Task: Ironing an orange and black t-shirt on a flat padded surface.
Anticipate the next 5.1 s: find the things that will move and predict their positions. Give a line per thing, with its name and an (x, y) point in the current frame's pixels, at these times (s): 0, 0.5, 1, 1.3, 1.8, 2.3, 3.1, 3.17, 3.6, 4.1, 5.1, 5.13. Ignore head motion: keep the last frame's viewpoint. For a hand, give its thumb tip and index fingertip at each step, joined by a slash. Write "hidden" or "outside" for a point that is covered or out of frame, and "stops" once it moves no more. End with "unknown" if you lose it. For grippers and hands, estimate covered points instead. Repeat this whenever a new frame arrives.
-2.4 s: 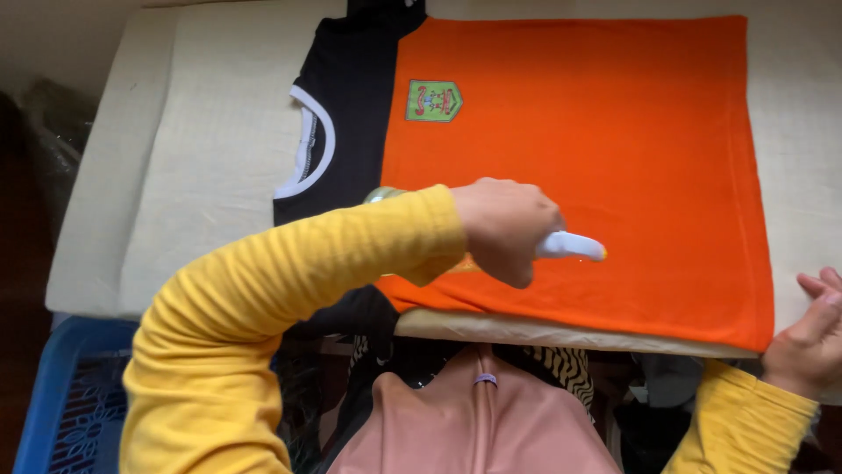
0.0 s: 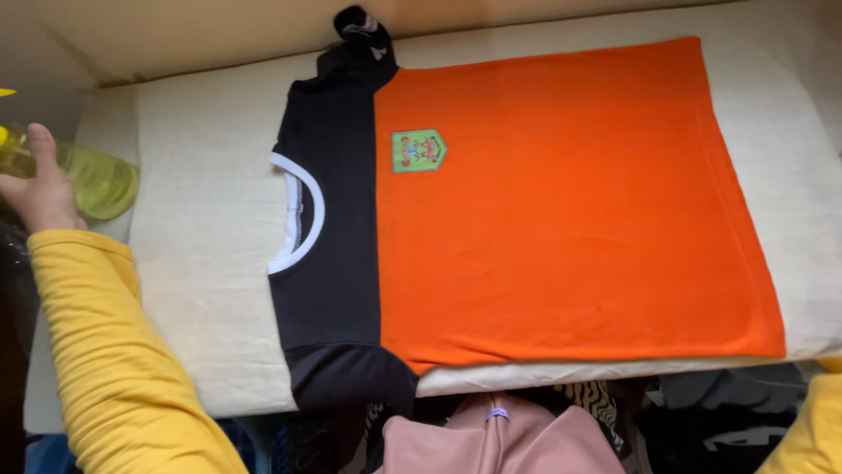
yellow spray bottle: (72, 174) (44, 159) (70, 181) stops
pink and white iron: hidden hidden (624, 63) (386, 133) (349, 139) (341, 128) (335, 137) (346, 148) (339, 154) (446, 143) (472, 107) (474, 113)
left hand: (29, 127)/outside (128, 174)/(8, 191) (263, 142)/(268, 164) (279, 164)/(277, 169) (276, 164)/(278, 173) (276, 162)/(274, 177) (271, 163)/(269, 178) (272, 164)/(271, 177) stops

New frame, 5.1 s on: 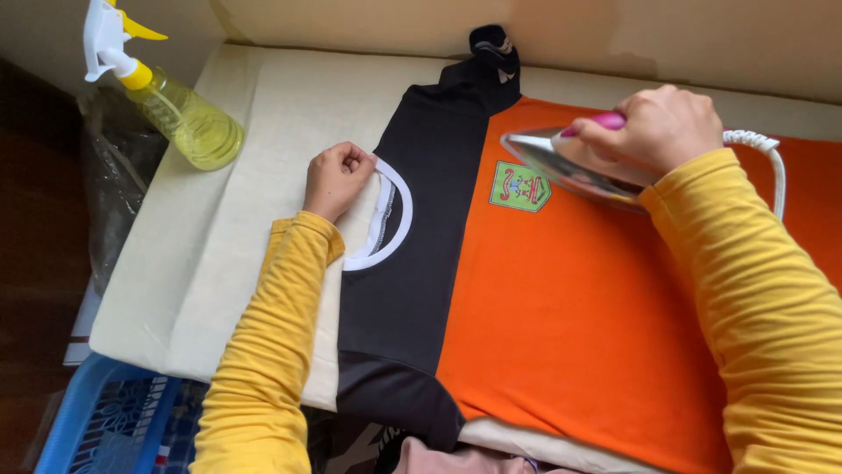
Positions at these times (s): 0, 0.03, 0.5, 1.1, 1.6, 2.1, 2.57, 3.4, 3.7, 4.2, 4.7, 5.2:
pink and white iron: (592, 161) (593, 169) (592, 152) (589, 210) (610, 200) (669, 191) (641, 222) (691, 279) (805, 215) (814, 278) outside outside
left hand: (371, 160)/(366, 171) (371, 160)/(366, 171) (373, 160)/(367, 171) (386, 148)/(368, 126) (483, 152)/(470, 118) (486, 152)/(473, 118) stops
right hand: (570, 128)/(625, 143) (567, 140)/(623, 152) (572, 111)/(626, 137) (563, 190)/(611, 194) (579, 173)/(644, 189) (650, 144)/(711, 183) (624, 205)/(659, 199) (676, 260)/(721, 268) (814, 161)/outside (820, 247)/outside outside outside

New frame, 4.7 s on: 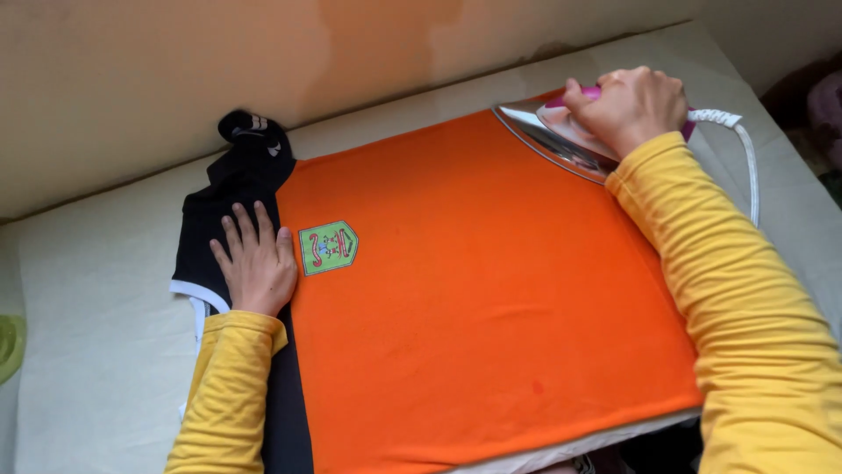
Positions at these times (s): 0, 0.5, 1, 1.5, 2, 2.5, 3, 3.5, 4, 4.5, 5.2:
pink and white iron: (581, 132) (584, 121) (601, 115) (609, 114) (611, 98) (552, 134) (502, 123) (527, 118) (549, 110) (585, 88) (491, 131)
right hand: (566, 78)/(601, 101) (570, 67)/(609, 88) (594, 50)/(629, 84) (604, 50)/(638, 88) (613, 37)/(648, 81) (538, 91)/(573, 106) (477, 91)/(520, 99) (514, 70)/(561, 83) (538, 59)/(587, 78) (584, 36)/(630, 56) (474, 92)/(518, 103)

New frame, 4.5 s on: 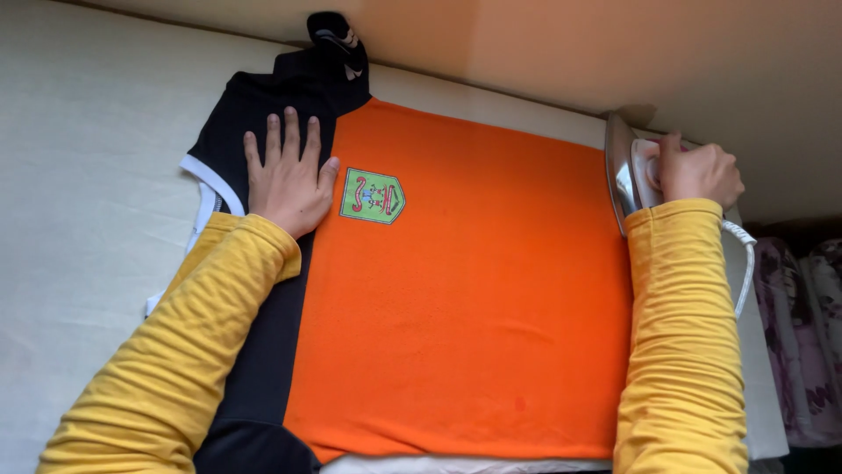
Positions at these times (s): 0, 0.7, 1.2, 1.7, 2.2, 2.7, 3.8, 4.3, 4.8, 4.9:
pink and white iron: (647, 175) (572, 174) (435, 149) (454, 193) (424, 272) (384, 207) (272, 340) (330, 336) (262, 360) (289, 370)
left hand: (332, 159)/(312, 119) (326, 158)/(297, 117) (307, 159)/(275, 121) (310, 156)/(281, 118) (298, 156)/(279, 118) (257, 123)/(260, 112) (196, 263)/(163, 196) (203, 280)/(161, 200) unknown
right hand: (676, 134)/(696, 168) (584, 135)/(607, 163) (430, 103)/(468, 129) (452, 154)/(486, 173) (419, 264)/(464, 252) (370, 171)/(418, 189) (241, 332)/(314, 319) (305, 317)/(359, 313) (234, 352)/(304, 336) (262, 365)/(328, 351)

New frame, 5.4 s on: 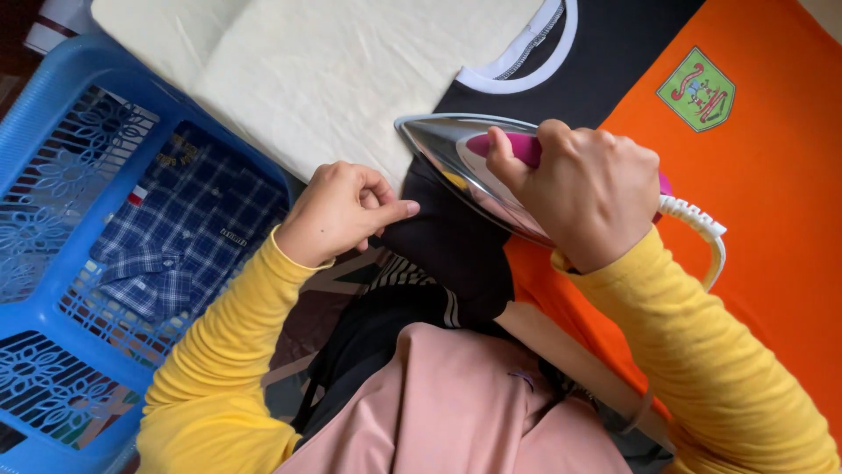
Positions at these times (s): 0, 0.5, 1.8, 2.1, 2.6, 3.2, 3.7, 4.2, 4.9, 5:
pink and white iron: (510, 171) (650, 275) (672, 342) (731, 357) (666, 337) (780, 447) (784, 429) outside (835, 465) (823, 457)
left hand: (416, 207)/(388, 221) (428, 204)/(398, 220) (489, 296)/(481, 305) (491, 296)/(492, 296) (492, 300)/(493, 300) (499, 303)/(496, 305) (600, 278)/(641, 199) (585, 295)/(644, 194) (587, 285)/(643, 197) (600, 275)/(656, 195)
right hand: (492, 139)/(559, 174) (642, 261)/(698, 286) (644, 339)/(721, 381) (726, 363)/(783, 397) (632, 332)/(709, 384) (776, 443)/outside (758, 411)/outside outside (841, 457)/outside (820, 446)/outside

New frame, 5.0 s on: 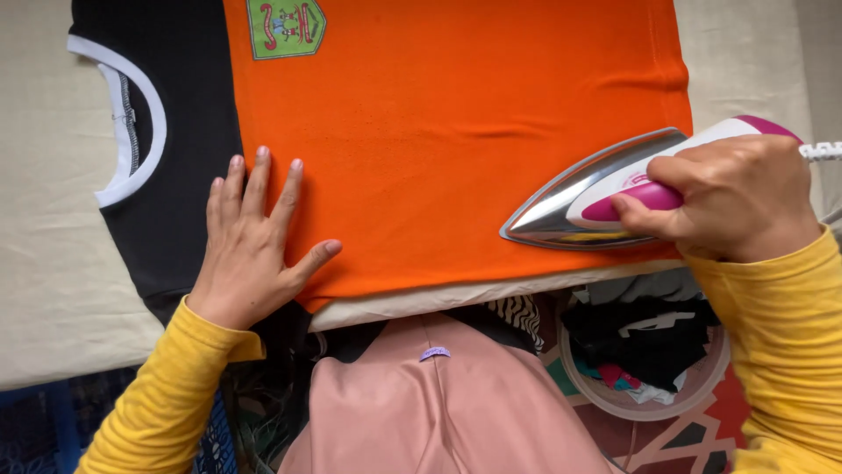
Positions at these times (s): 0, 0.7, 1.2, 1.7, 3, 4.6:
pink and white iron: (631, 191) (589, 177) (675, 8) (546, 171) (503, 35) outside
left hand: (336, 250)/(298, 162) (352, 249)/(290, 148) (361, 271)/(291, 149) (361, 279)/(285, 153) (269, 219)/(230, 164) (239, 226)/(189, 176)
right hand: (621, 186)/(691, 199) (580, 170)/(648, 174) outside (529, 157)/(599, 159) (469, 0)/outside outside

